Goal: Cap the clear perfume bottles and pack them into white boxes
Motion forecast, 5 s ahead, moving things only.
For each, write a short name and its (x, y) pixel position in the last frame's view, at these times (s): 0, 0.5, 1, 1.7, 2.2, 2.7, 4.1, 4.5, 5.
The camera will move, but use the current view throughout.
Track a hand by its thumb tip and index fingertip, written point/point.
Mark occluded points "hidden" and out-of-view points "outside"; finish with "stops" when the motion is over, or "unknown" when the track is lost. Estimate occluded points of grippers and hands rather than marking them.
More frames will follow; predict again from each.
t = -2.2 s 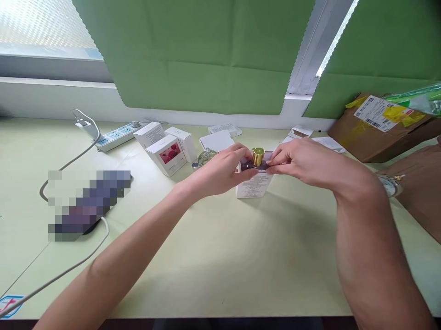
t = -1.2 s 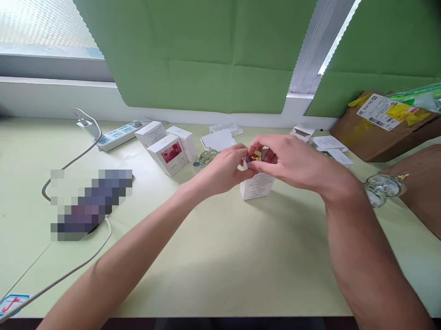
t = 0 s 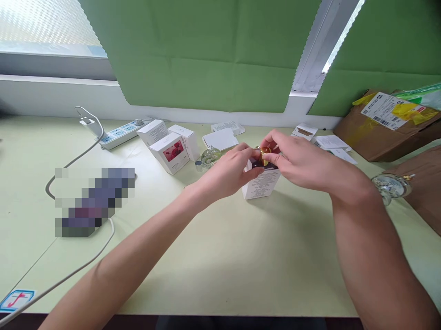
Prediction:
white box with red flower picture: (261, 182) (255, 184) (253, 184) (253, 185) (252, 185) (252, 184) (255, 182) stops
perfume bottle with gold cap: (264, 160) (260, 161) (258, 161) hidden hidden hidden (255, 173) stops
left hand: (262, 169)/(264, 167) (256, 169)/(258, 167) (253, 171)/(254, 169) (256, 171)/(253, 169) (254, 170)/(251, 172) (250, 169)/(252, 172) (247, 165)/(256, 164) (249, 171)/(255, 163) (254, 168)/(255, 164)
right hand: (266, 156)/(265, 157) (263, 158)/(264, 158) (261, 166)/(261, 167) (263, 170)/(269, 183) (262, 179)/(267, 190) (261, 183)/(262, 187) (277, 172)/(257, 165) (277, 175)/(253, 163) (278, 174)/(259, 172)

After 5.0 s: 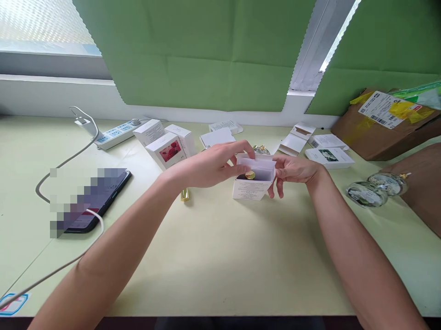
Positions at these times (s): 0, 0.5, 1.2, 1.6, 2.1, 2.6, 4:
left hand: (250, 167)/(252, 164) (246, 157)/(241, 161) (246, 157)/(239, 161) (248, 159)/(241, 163) (248, 197)/(251, 193) (248, 188)/(253, 187) (240, 171)/(246, 162)
right hand: (275, 174)/(256, 171) (269, 171)/(252, 174) (266, 166)/(254, 175) (261, 175)/(247, 176) (263, 169)/(246, 164) (265, 162)/(248, 166) (263, 174)/(242, 154)

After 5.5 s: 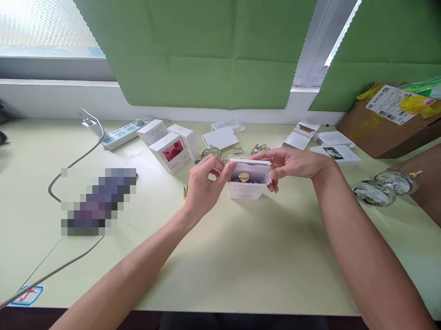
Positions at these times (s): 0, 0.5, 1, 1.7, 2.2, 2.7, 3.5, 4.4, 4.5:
white box with red flower picture: (247, 185) (249, 184) (253, 181) (254, 179) (255, 181) (255, 183) (249, 178) (245, 178) (245, 178)
perfume bottle with gold cap: (244, 178) (245, 174) hidden hidden hidden hidden (244, 167) stops
left hand: (235, 165)/(224, 179) (242, 175)/(236, 169) (249, 183)/(261, 180) (253, 184)/(267, 179) (251, 178)/(263, 182) (252, 178)/(263, 182) (239, 162)/(253, 151) (231, 160)/(239, 168) (232, 161)/(238, 170)
right hand: (268, 177)/(244, 163) (258, 180)/(239, 168) (263, 179)/(239, 164) (269, 176)/(244, 169) (268, 167)/(251, 167) (258, 165)/(254, 172) (261, 155)/(256, 152) (260, 161)/(269, 171) (261, 162)/(269, 171)

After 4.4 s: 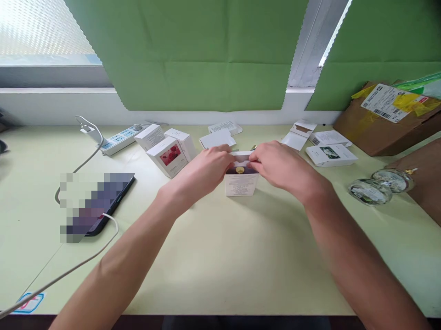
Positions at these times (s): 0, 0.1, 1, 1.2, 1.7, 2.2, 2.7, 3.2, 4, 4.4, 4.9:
left hand: (227, 163)/(235, 171) (228, 165)/(235, 173) (230, 167)/(231, 169) (232, 165)/(234, 168) (226, 168)/(239, 157) (240, 157)/(236, 164) (239, 167)/(247, 155) (235, 170)/(235, 166) (241, 174)/(243, 166) (237, 174)/(240, 171) (239, 174)/(242, 175)
right hand: (255, 164)/(265, 173) (257, 165)/(264, 174) (253, 160)/(258, 170) (257, 165)/(256, 170) (259, 161)/(251, 161) (255, 169)/(246, 158) (254, 167)/(247, 159) (251, 160)/(250, 163) (254, 163)/(241, 161) (254, 172)/(242, 165) (250, 170)/(241, 165)

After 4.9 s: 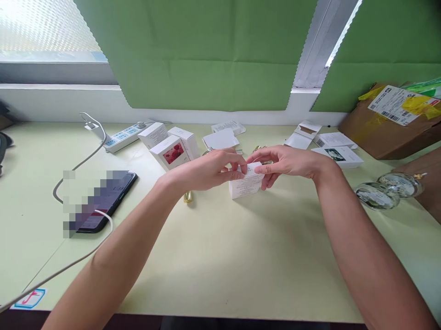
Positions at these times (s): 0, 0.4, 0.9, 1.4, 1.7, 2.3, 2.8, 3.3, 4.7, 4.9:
white box with red flower picture: (246, 182) (249, 186) (250, 183) (229, 178) (205, 171) (189, 166) (186, 166) stops
round clear perfume bottle: hidden hidden (258, 157) (258, 157) (258, 157) (258, 157) (259, 156) (266, 158) (259, 178) (259, 178)
white box with white flower picture: (338, 156) (338, 156) (338, 156) (338, 156) (338, 156) (338, 156) (338, 156) (338, 156) (338, 156) (329, 152)
left hand: (243, 174)/(246, 175) (252, 176)/(260, 168) (252, 175)/(252, 173) (224, 171)/(231, 164) (194, 159)/(209, 156) (185, 165)/(192, 153) (188, 160)/(188, 153) (211, 143)/(212, 138) (241, 176)/(250, 164) (242, 176)/(250, 165)
right hand: (254, 170)/(245, 165) (255, 162)/(241, 158) (251, 188)/(247, 175) (250, 173)/(243, 160) (276, 153)/(271, 145) (286, 154)/(287, 143) (264, 162)/(262, 147) (271, 160)/(269, 145) (301, 167)/(296, 155) (310, 157)/(328, 143)

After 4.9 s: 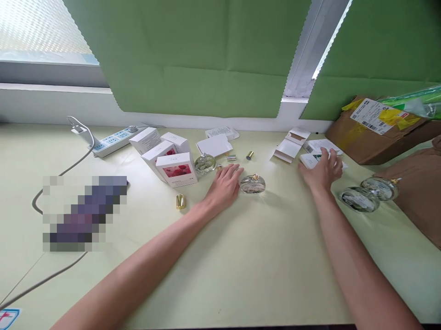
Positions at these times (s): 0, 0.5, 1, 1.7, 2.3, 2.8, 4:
white box with white flower picture: (317, 159) (310, 169) (318, 209) (299, 215) stops
white folded cardboard insert: (287, 151) (287, 151) (287, 151) (287, 151) (285, 146) (285, 143) (271, 152)
right hand: (300, 163)/(317, 149) (315, 182)/(303, 168) (342, 203)/(350, 218) (300, 188)/(297, 190) unknown

